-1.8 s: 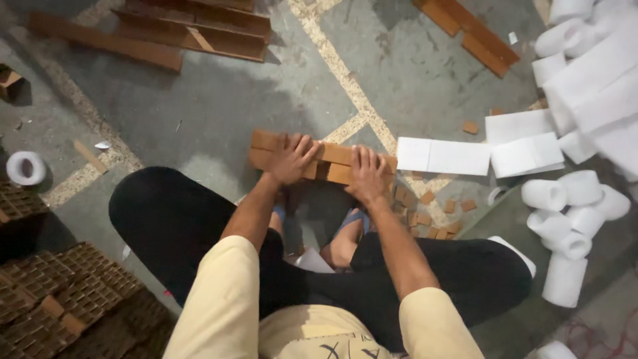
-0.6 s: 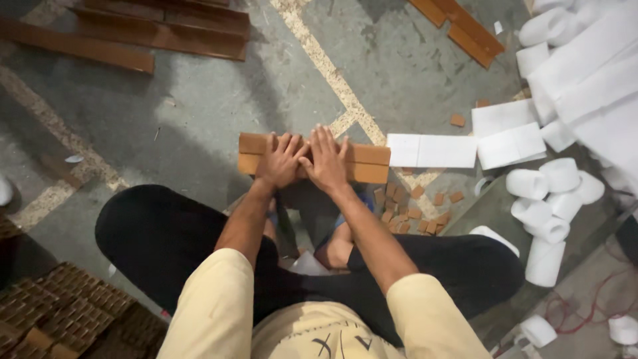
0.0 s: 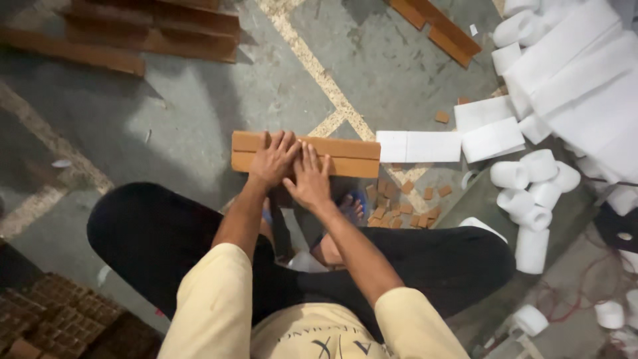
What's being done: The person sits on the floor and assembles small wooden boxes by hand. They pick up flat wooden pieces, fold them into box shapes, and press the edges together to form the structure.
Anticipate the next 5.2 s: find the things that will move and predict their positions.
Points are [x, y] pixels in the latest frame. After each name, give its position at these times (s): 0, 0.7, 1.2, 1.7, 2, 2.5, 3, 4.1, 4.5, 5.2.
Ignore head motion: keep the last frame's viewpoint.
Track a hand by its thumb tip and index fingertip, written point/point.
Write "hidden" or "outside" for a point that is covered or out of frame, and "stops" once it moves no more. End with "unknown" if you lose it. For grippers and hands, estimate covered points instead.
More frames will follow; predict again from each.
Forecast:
long brown box assembly: [306, 156] [308, 159] [297, 161] [302, 157] [305, 155] [311, 155] [313, 160] [299, 161] [303, 144] [313, 136]
left hand: [291, 159]/[299, 136] [294, 163]/[298, 146] [287, 161]/[291, 141] [289, 161]/[292, 143] [290, 167]/[295, 143] [298, 174]/[304, 140] [310, 125]/[297, 125] [224, 114]/[229, 134] [237, 117]/[230, 123] [239, 121]/[236, 131]
right hand: [286, 180]/[300, 148] [301, 120]/[310, 107] [362, 126]/[377, 114] [322, 182]/[325, 140] [338, 181]/[335, 142] [332, 179]/[334, 137] [334, 178]/[324, 142] [324, 179]/[313, 144] [319, 175]/[310, 160] [387, 129]/[378, 134]

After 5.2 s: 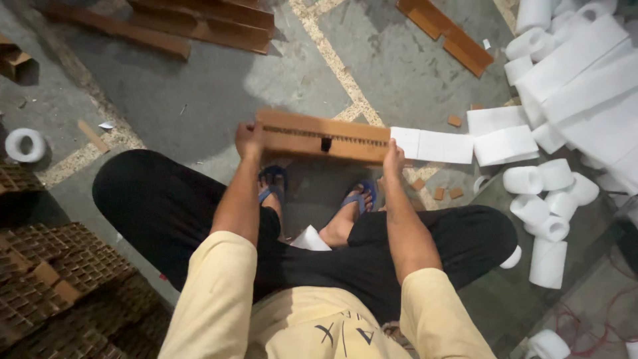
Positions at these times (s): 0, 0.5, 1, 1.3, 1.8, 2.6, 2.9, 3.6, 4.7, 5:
long brown box assembly: [323, 139] [325, 143] [324, 133] [322, 139] [322, 136] [326, 141] [333, 146] [334, 146] [340, 141] [332, 142]
left hand: [257, 117]/[253, 127] [313, 125]/[305, 111] [322, 125]/[313, 116] [327, 124]/[312, 119] [323, 122]/[315, 119] [305, 125]/[299, 120] [310, 125]/[305, 117] [312, 129]/[306, 123] [331, 138]/[330, 120] [324, 139]/[320, 124]
right hand: [393, 137]/[385, 144] [355, 139]/[372, 126] [332, 126]/[338, 122] [330, 125]/[335, 123] [330, 122]/[334, 120] [356, 136]/[374, 120] [329, 143]/[343, 124] [345, 144]/[359, 129] [330, 133]/[346, 122] [363, 132]/[379, 123]

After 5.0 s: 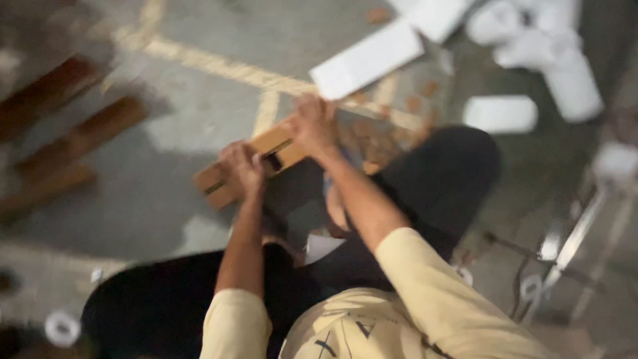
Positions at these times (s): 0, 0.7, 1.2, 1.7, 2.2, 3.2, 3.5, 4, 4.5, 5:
long brown box assembly: [265, 155] [261, 153] [251, 172] [260, 169] [253, 174] [252, 179] [253, 180] [239, 193] [219, 177] [224, 158]
left hand: [257, 156]/[243, 144] [268, 142]/[248, 138] [201, 188]/[182, 191] [198, 186]/[208, 186] [193, 192]/[196, 194] [253, 185]/[245, 158] [255, 182]/[243, 157] [282, 167]/[260, 141] [289, 174]/[282, 138] [286, 161]/[284, 131]
right hand: [284, 124]/[294, 100] [278, 130]/[288, 104] [285, 136]/[292, 112] [312, 103]/[331, 89] [315, 120]/[328, 110] [293, 174]/[263, 146] [289, 177]/[270, 151] [291, 140]/[296, 140] [299, 52]/[306, 28] outside

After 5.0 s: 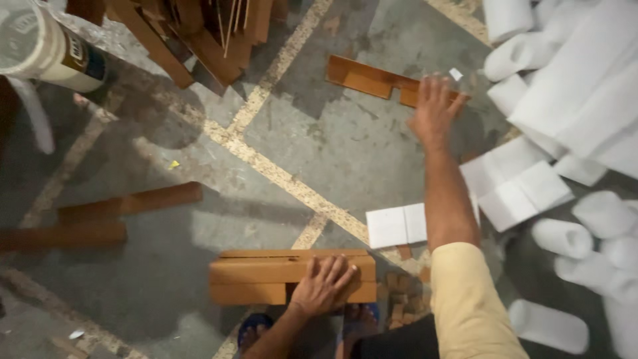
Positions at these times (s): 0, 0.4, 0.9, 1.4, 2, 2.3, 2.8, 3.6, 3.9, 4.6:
long brown box assembly: [292, 278] [295, 273] [293, 293] outside stops
notched brown angle strip: [396, 85] [395, 80] [365, 145] [286, 259] [294, 251] [265, 244] [263, 238] [366, 251] [356, 295] [309, 323]
left hand: [347, 291]/[354, 263] [347, 293]/[353, 262] [349, 313]/[349, 270] [309, 325]/[318, 292] [317, 307]/[321, 293] [299, 304]/[303, 287] [308, 316]/[309, 294] [348, 313]/[349, 294] [335, 329]/[327, 285] [312, 336]/[306, 330]
right hand: [413, 120]/[426, 76] [424, 91]/[423, 73] [370, 178]/[388, 167] [320, 321]/[319, 288] [321, 304]/[318, 288] [323, 330]/[318, 300] [318, 327]/[315, 307] [363, 312]/[382, 266] [346, 334]/[356, 306] [315, 321]/[312, 312]

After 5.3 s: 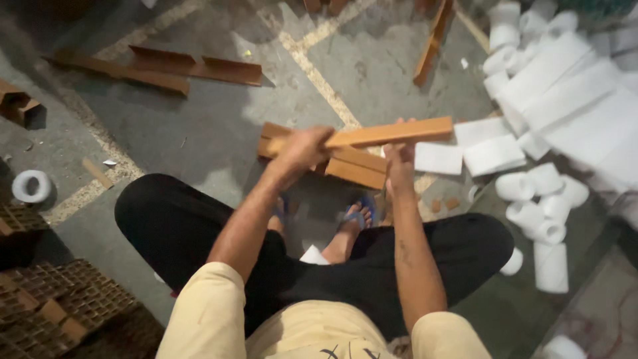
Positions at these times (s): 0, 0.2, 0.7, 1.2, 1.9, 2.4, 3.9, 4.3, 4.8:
long brown box assembly: [327, 157] [327, 157] [324, 133] [318, 136] [323, 149] [331, 151] [319, 148] [326, 151] [319, 146]
notched brown angle strip: [364, 136] [326, 141] [319, 150] [316, 157] [322, 164] [326, 161] [319, 165] [322, 170] [319, 164]
left hand: [333, 153]/[329, 137] [305, 149]/[309, 137] [301, 159]/[308, 143] [304, 155]/[316, 133] [318, 176]/[317, 139] [279, 144]/[259, 137] [311, 176]/[302, 139] [309, 180]/[319, 144] [305, 175]/[313, 138]
right hand: [387, 147]/[408, 123] [424, 155]/[442, 151] [336, 179]/[346, 144] [337, 184]/[343, 142] [333, 170]/[347, 143] [367, 162]/[395, 155] [332, 182]/[334, 139] [338, 185]/[342, 143] [348, 186]/[355, 144]

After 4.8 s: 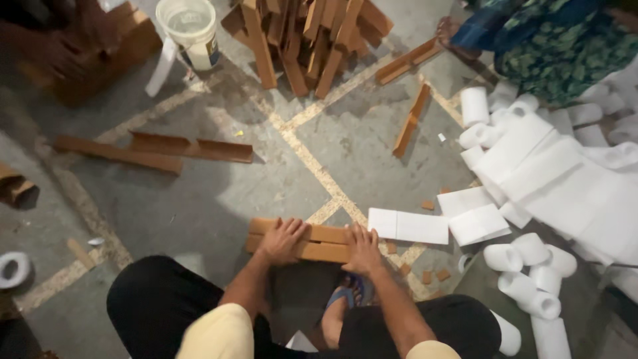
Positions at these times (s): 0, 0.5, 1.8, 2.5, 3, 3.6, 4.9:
left hand: [297, 263]/[305, 224] [276, 258]/[279, 219] [273, 259]/[270, 215] [276, 263]/[273, 219] [325, 262]/[322, 220] [307, 263]/[303, 217] [317, 260]/[324, 229]
right hand: [341, 270]/[347, 227] [340, 267]/[343, 223] [330, 262]/[342, 221] [336, 270]/[344, 226] [332, 264]/[338, 221] [349, 268]/[354, 225] [328, 269]/[334, 229]

